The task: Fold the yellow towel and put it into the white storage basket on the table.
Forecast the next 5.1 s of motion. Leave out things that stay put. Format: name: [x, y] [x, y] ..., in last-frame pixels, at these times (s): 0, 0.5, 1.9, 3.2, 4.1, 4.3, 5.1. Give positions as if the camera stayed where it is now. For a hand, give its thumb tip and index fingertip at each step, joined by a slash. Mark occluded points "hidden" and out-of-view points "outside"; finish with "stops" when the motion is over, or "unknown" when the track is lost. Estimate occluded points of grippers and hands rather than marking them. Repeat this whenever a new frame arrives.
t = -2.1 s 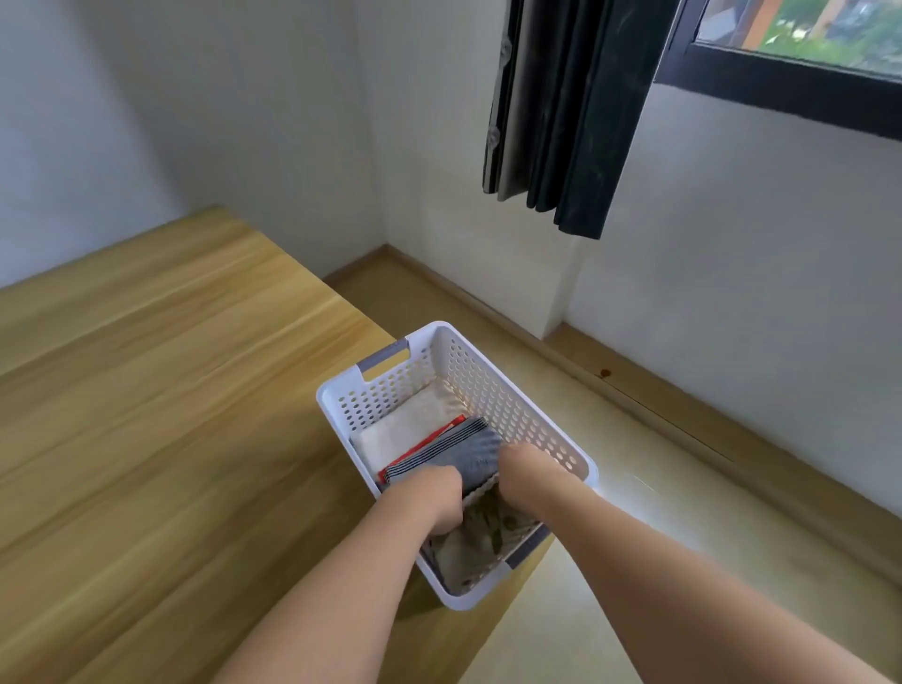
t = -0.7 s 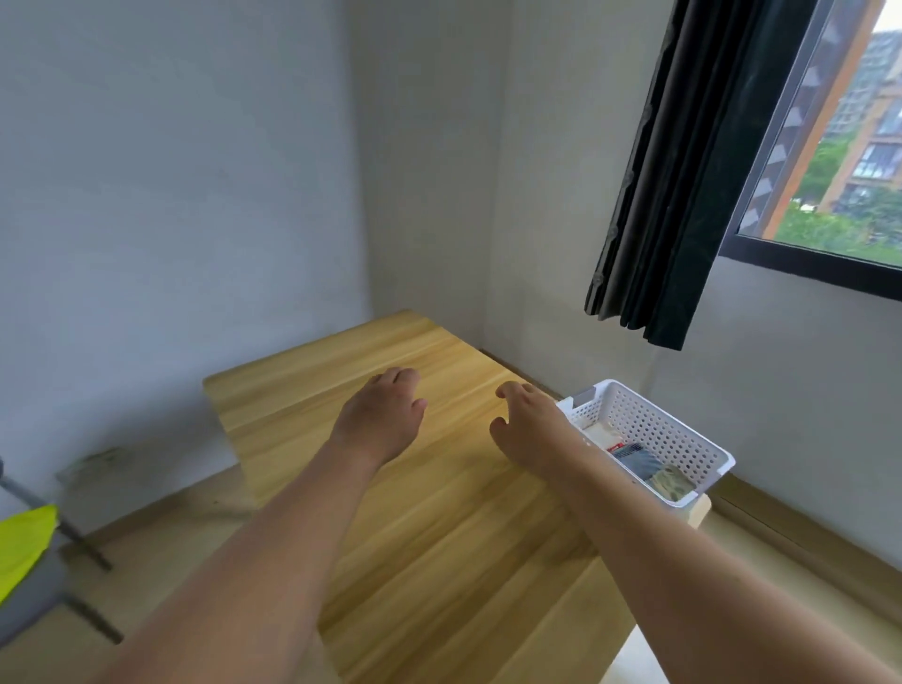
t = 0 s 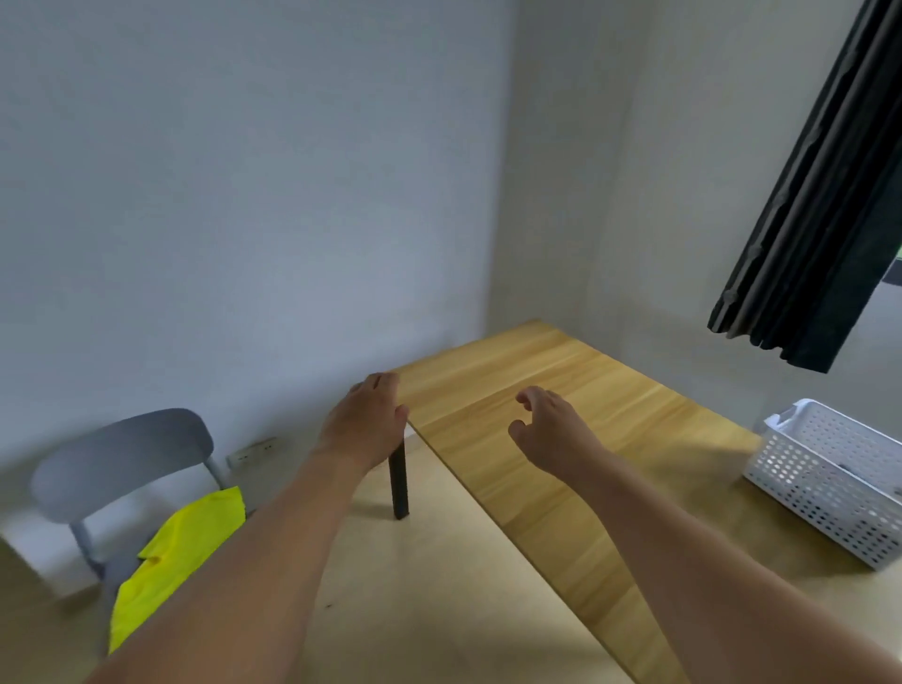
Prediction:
yellow towel: [175, 556] [175, 556] [198, 539] outside outside stops
left hand: [404, 398]/[398, 370] [175, 389]/[178, 366] [180, 515]/[171, 513] outside outside outside outside
right hand: [515, 420]/[519, 394] [270, 389]/[285, 368] [222, 490]/[238, 493] [9, 464]/outside outside outside outside

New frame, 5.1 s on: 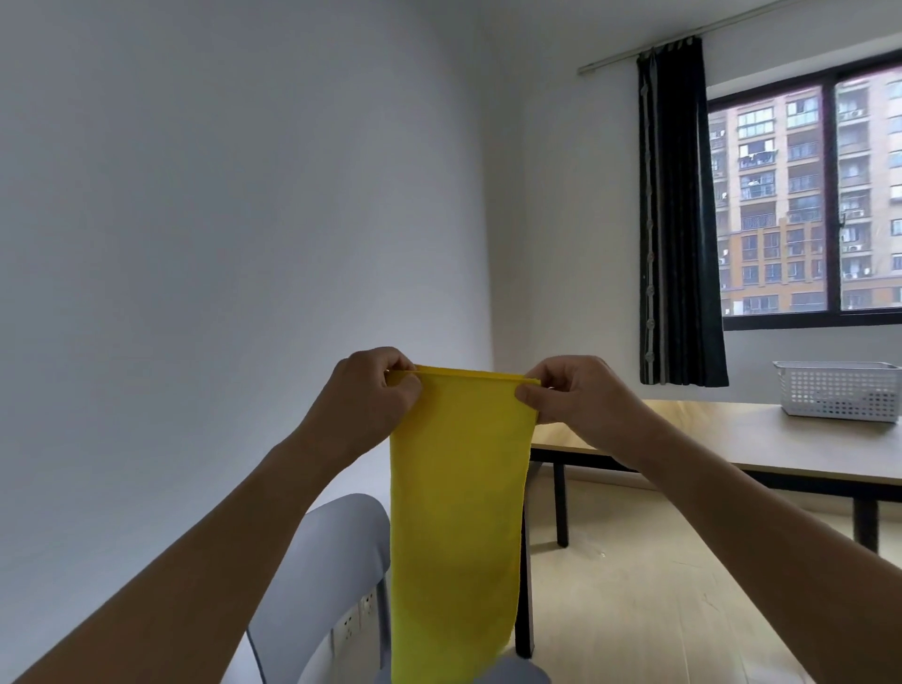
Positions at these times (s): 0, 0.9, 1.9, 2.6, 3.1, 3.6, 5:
yellow towel: [457, 519] [455, 520] outside outside outside outside outside
left hand: [412, 372]/[420, 375] [405, 446]/[410, 460] outside outside outside outside outside
right hand: [519, 391]/[519, 398] [496, 452]/[499, 457] outside outside outside outside [514, 680]/[506, 675]

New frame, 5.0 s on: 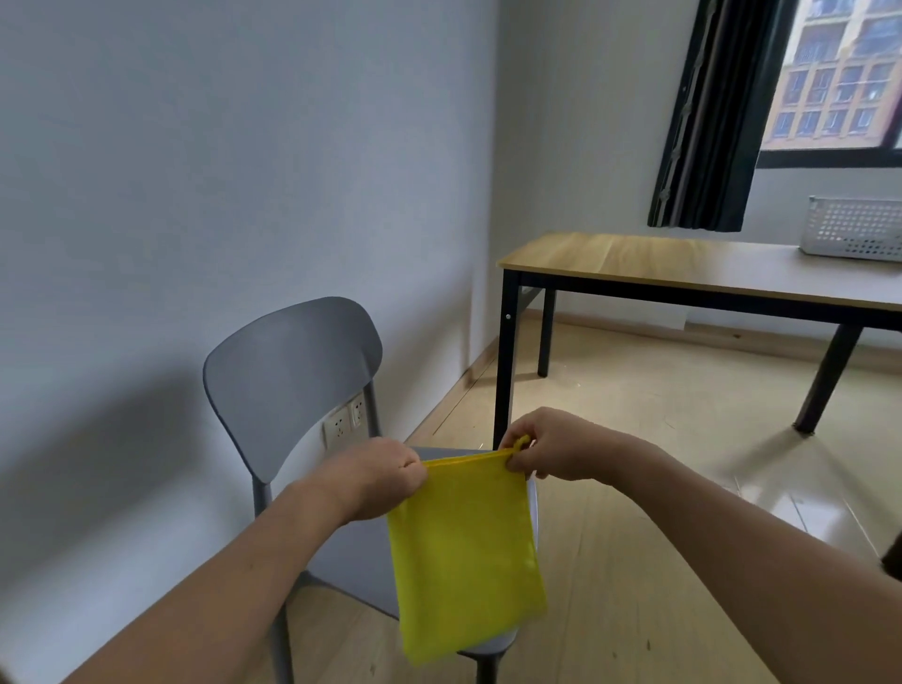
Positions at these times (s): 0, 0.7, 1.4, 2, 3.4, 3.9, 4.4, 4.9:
yellow towel: [467, 550] [470, 568] [475, 551] [473, 551] [463, 550] [479, 504] [492, 455] [540, 242]
left hand: [417, 466]/[403, 488] [424, 613]/[422, 602] [426, 522]/[420, 533] [427, 517]/[421, 522] [436, 512]/[437, 530] [436, 474]/[444, 474] [458, 409]/[452, 425] [495, 201]/[500, 220]
right hand: [509, 459]/[500, 455] [512, 586]/[509, 581] [514, 521]/[512, 530] [515, 525]/[511, 516] [502, 496]/[501, 499] [523, 438]/[523, 464] [520, 414]/[526, 433] [572, 206]/[573, 239]

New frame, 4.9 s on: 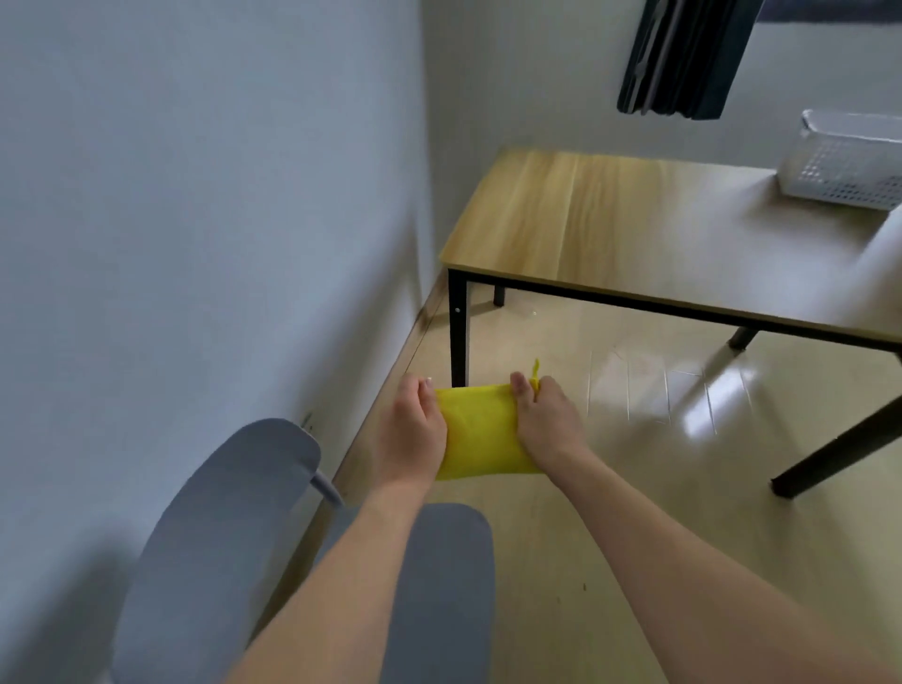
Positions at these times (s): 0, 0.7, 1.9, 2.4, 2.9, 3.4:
yellow towel: [483, 430] outside outside outside outside [865, 155]
left hand: [423, 378]/[432, 393] [849, 151]/[820, 189] outside outside outside [850, 148]/[839, 155]
right hand: [521, 368]/[524, 393] outside outside outside outside [865, 134]/[846, 144]

